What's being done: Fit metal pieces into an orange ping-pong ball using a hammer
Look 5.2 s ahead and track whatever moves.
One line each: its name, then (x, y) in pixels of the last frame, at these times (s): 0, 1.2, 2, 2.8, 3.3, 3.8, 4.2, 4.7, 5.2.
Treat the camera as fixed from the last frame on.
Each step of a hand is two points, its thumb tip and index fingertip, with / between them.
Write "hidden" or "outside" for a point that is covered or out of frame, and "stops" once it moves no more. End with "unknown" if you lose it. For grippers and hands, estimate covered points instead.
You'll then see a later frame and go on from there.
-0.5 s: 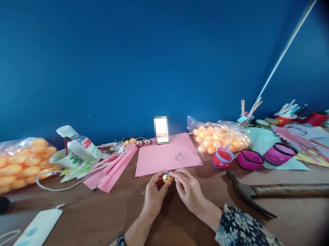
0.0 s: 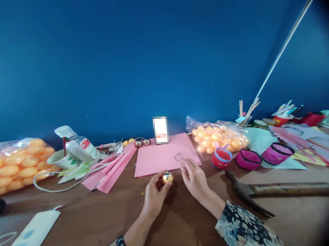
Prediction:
small metal thumbtack: hidden hidden (182, 163) (173, 171) (173, 172) stops
right hand: (185, 169)/(179, 161) (186, 164)/(184, 166) (184, 166)/(181, 163) (178, 172)/(176, 173) (178, 174)/(175, 175) stops

